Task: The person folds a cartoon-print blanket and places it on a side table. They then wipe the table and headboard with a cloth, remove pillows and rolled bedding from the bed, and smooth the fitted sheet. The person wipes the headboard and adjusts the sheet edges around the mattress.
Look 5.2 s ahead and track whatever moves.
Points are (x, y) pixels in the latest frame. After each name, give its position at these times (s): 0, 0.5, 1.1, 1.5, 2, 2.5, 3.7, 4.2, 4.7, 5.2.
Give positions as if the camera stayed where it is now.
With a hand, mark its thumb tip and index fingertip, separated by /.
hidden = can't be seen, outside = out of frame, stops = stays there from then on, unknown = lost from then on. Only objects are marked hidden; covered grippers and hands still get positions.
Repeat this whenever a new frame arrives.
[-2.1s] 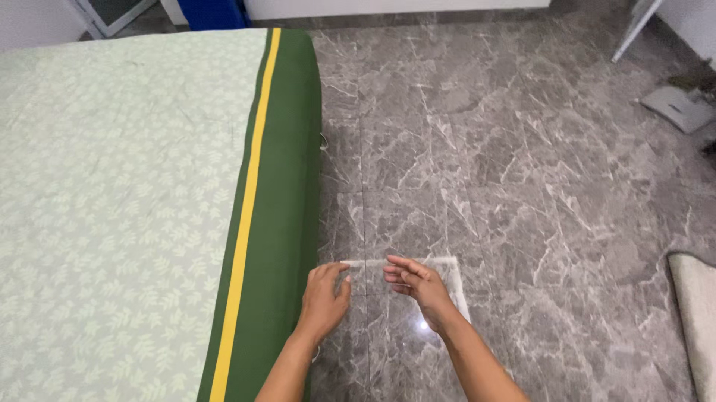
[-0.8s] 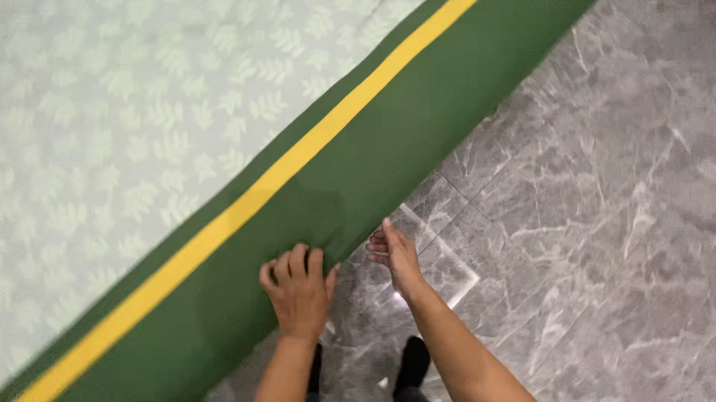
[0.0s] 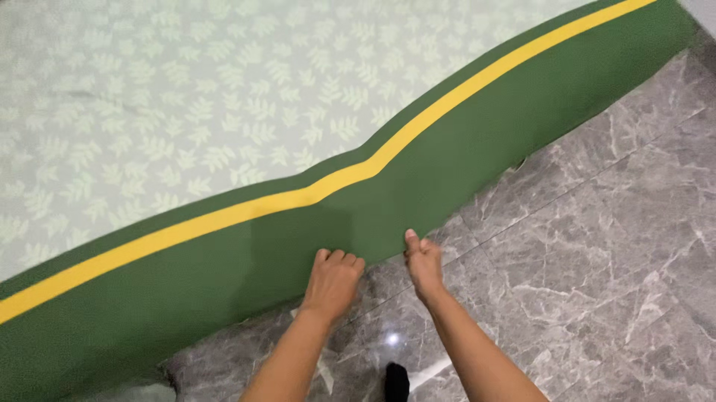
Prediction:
green leaf-print fitted sheet: (246, 134) (273, 116) (312, 103) (311, 79) (332, 59) (352, 55) outside (208, 90) stops
left hand: (351, 276)/(355, 273) (395, 238)/(387, 219) (442, 196)/(436, 186) (445, 191)/(448, 190) (473, 154)/(462, 150) (531, 96)/(523, 85) outside outside outside outside
right hand: (409, 234)/(413, 256) (496, 157)/(488, 184) (507, 146)/(504, 168) (519, 163)/(521, 178) (546, 117)/(541, 138) (536, 132)/(532, 145) (569, 41)/(573, 49) outside outside outside

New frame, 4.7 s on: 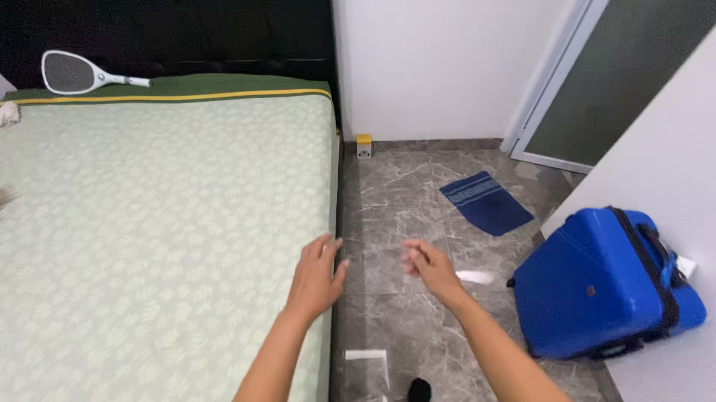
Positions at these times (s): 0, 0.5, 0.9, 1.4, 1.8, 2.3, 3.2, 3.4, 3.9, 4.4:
green leaf-print fitted sheet: (157, 229) (157, 229) (157, 229) (157, 229) (261, 101) (254, 122) (248, 122) (250, 95) (104, 304) (104, 304)
left hand: (344, 266)/(337, 243) (357, 162)/(348, 148) (347, 116)/(340, 106) (329, 113)/(324, 108) (309, 108)/(302, 99) (306, 99)/(303, 91) (302, 96)/(300, 95) (303, 91)/(304, 92) (257, 92)/(250, 86) (207, 170)/(189, 171)
right hand: (412, 253)/(402, 246) (397, 155)/(389, 154) (382, 118)/(375, 119) (353, 133)/(350, 135) (325, 151)/(323, 152) (321, 148)/(316, 150) (311, 138)/(314, 140) (315, 121)/(312, 120) (264, 94)/(256, 93) (203, 160)/(193, 166)

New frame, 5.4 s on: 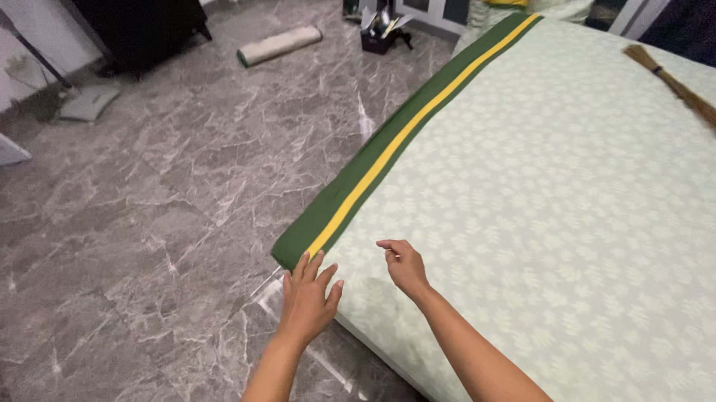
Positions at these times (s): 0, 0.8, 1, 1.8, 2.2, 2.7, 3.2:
green leaf-print fitted sheet: (548, 201) (488, 190) (498, 210) (649, 361) stops
left hand: (341, 284)/(336, 267) (293, 188)/(300, 177) (306, 170)/(317, 161) (419, 117)/(436, 102) (496, 97)/(514, 85) (552, 105)/(571, 93) (551, 114)/(574, 103)
right hand: (389, 250)/(379, 243) (345, 230)/(368, 212) (360, 237)/(373, 223) (485, 150)/(510, 149) (550, 120)/(575, 121) (602, 113)/(622, 117) (636, 98)/(662, 109)

